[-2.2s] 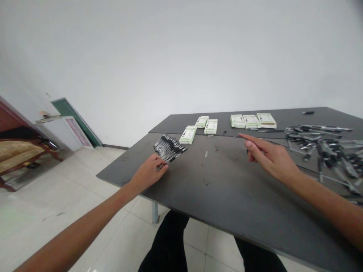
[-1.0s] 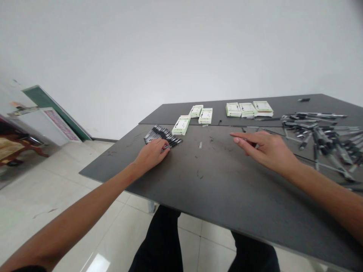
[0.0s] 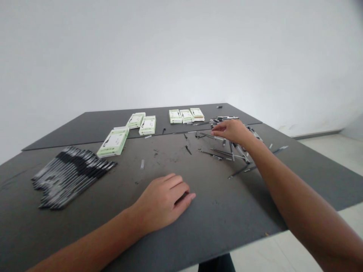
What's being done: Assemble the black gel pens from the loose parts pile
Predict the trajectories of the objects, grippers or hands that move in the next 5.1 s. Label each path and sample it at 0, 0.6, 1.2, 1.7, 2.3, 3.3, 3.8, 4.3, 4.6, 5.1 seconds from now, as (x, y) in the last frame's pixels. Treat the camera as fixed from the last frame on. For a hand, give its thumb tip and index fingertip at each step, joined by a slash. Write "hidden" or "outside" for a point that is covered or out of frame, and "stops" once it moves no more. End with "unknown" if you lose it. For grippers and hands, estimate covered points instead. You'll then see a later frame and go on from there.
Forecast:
thin black ink refill: (223, 152) (225, 153) (224, 149) (236, 111) (256, 98) (241, 103) (209, 116) (208, 121) (201, 127) (198, 131)
clear pen barrel with black grip: hidden hidden hidden hidden (223, 135) (199, 140) (154, 149) (177, 177) (185, 186) (185, 186)
left hand: (192, 196)/(186, 197) (191, 195)/(188, 202) (192, 197)/(189, 203) (185, 183)/(183, 193) (227, 135)/(224, 130) (206, 134)/(207, 129) (165, 150)/(163, 146) (182, 180)/(180, 187) (188, 190)/(190, 192) (187, 190)/(190, 189)
right hand: (212, 133)/(213, 132) (225, 153)/(222, 151) (221, 147)/(219, 148) (234, 111)/(232, 111) (258, 96)/(255, 95) (243, 101)/(240, 100) (211, 110)/(209, 109) (207, 114)/(207, 117) (198, 121)/(201, 124) (193, 129)/(196, 131)

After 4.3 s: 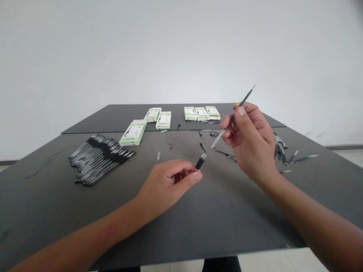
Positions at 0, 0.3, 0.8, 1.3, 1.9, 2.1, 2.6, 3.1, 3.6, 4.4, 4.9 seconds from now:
thin black ink refill: (233, 117) (226, 122) (223, 126) (226, 127) (208, 136) (205, 154) hidden hidden hidden hidden hidden
clear pen barrel with black grip: (194, 171) (201, 180) (201, 180) (201, 180) (199, 176) (199, 177) (200, 183) (201, 184) (202, 187) (202, 185) (199, 181)
small silver pen tip cone: hidden hidden hidden hidden hidden hidden hidden hidden hidden (239, 136) (221, 121)
left hand: (199, 174)/(197, 180) (205, 184)/(206, 186) (204, 184)/(206, 184) (204, 184)/(206, 185) (202, 182)/(205, 181) (203, 182)/(205, 182) (206, 186)/(205, 190) (206, 187)/(205, 190) (206, 189)/(206, 191) (206, 188)/(207, 188) (204, 182)/(205, 185)
right hand: (236, 108)/(233, 113) (227, 115)/(227, 118) (222, 122)/(221, 126) (225, 120)/(225, 123) (207, 141)/(205, 137) (224, 127)/(209, 126) (246, 112)/(242, 119) (248, 127)/(250, 126) (242, 137)/(241, 136) (241, 136)/(240, 135) (223, 123)/(216, 121)

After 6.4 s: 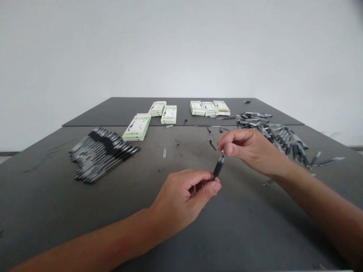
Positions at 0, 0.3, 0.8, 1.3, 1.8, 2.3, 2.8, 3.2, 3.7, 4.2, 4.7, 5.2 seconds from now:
clear pen barrel with black grip: (213, 178) (213, 176) (213, 180) (210, 172) (209, 171) (207, 169) (208, 168) (207, 167) (209, 171) (212, 177) (211, 176) (209, 175)
small silver pen tip cone: (222, 153) (221, 156) (219, 160) (212, 148) (214, 146) (210, 143) (209, 145) (208, 145) (214, 147) (220, 154) stops
left hand: (218, 184)/(218, 188) (218, 183)/(217, 187) (218, 183)/(217, 194) (213, 175)/(216, 188) (212, 173)/(215, 187) (210, 172)/(214, 185) (209, 171)/(213, 184) (208, 170)/(211, 181) (212, 175)/(214, 185) (217, 180)/(217, 189) (215, 180)/(215, 189) (214, 178)/(214, 188)
right hand: (218, 152)/(218, 153) (214, 158)/(222, 158) (205, 159)/(221, 159) (211, 150)/(206, 150) (211, 150)/(206, 149) (211, 148)/(200, 146) (213, 145)/(196, 148) (212, 145)/(205, 144) (270, 102)/(269, 99) (273, 112)/(276, 125) (254, 125)/(253, 122) (244, 120)/(246, 120)

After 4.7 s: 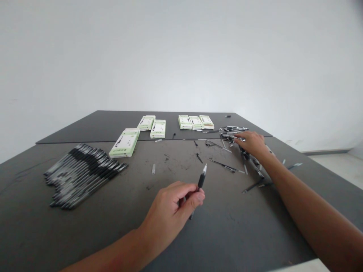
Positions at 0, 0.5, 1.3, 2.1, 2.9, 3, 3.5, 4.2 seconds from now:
clear pen barrel with black grip: (198, 190) (192, 185) (193, 183) (191, 186) (191, 188) (192, 190) (194, 186) (194, 182)
clear pen cap with black clip: hidden hidden hidden (224, 130) (204, 127) (201, 135) (203, 155) (199, 162)
right hand: (235, 138)/(234, 136) (227, 134)/(228, 133) (224, 135)/(227, 136) (223, 131)/(222, 133) (205, 127)/(202, 127) (202, 134)/(198, 132) (205, 153)/(199, 149) (199, 163)/(193, 156)

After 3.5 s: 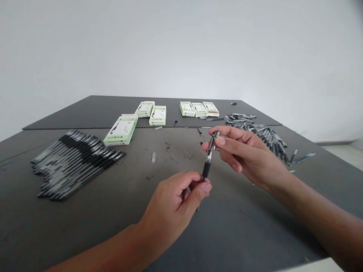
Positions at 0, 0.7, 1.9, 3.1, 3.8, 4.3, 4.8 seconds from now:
clear pen barrel with black grip: (204, 179) (204, 176) (180, 152) (101, 176) (93, 178) stops
clear pen cap with black clip: (213, 141) (206, 150) (193, 127) (123, 161) (119, 158) stops
left hand: (207, 185)/(208, 192) (206, 182)/(208, 190) (182, 155)/(182, 159) (103, 178)/(99, 180) (130, 184)/(118, 179) (235, 198)/(213, 191) (226, 193)/(211, 196)
right hand: (216, 139)/(206, 135) (208, 151)/(199, 143) (228, 140)/(218, 115) (215, 148)/(202, 132) (225, 138)/(210, 129) (247, 117)/(245, 115) (242, 128)/(242, 127)

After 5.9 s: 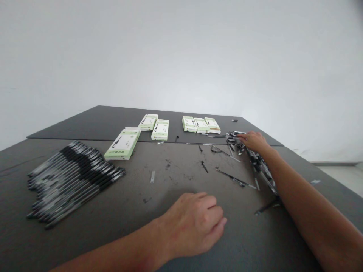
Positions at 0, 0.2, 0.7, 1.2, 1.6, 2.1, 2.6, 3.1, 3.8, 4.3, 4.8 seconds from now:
clear pen barrel with black grip: hidden (240, 137) (237, 132) (188, 166) (196, 180) (198, 181) (202, 184) (214, 199) (213, 199) (213, 199) (211, 195)
thin black ink refill: hidden hidden hidden hidden (227, 152) (229, 152) (233, 142) (242, 145) (248, 150) (246, 152) (218, 165)
left hand: (224, 222)/(212, 226) (224, 221)/(211, 226) (224, 212)/(215, 217) (192, 163)/(195, 166) (200, 169)/(201, 185) (204, 171)/(201, 187) (211, 178)/(202, 196) (224, 201)/(208, 213) (225, 201)/(211, 212) (225, 202)/(211, 212) (223, 197)/(211, 208)
right hand: (238, 139)/(236, 136) (239, 138)/(237, 137) (236, 133)/(234, 134) (195, 177)/(187, 177) (226, 151)/(224, 150) (229, 151)/(227, 149) (234, 142)/(231, 142) (242, 148)/(231, 142) (246, 154)/(242, 151) (244, 156)/(240, 154) (230, 172)/(216, 157)

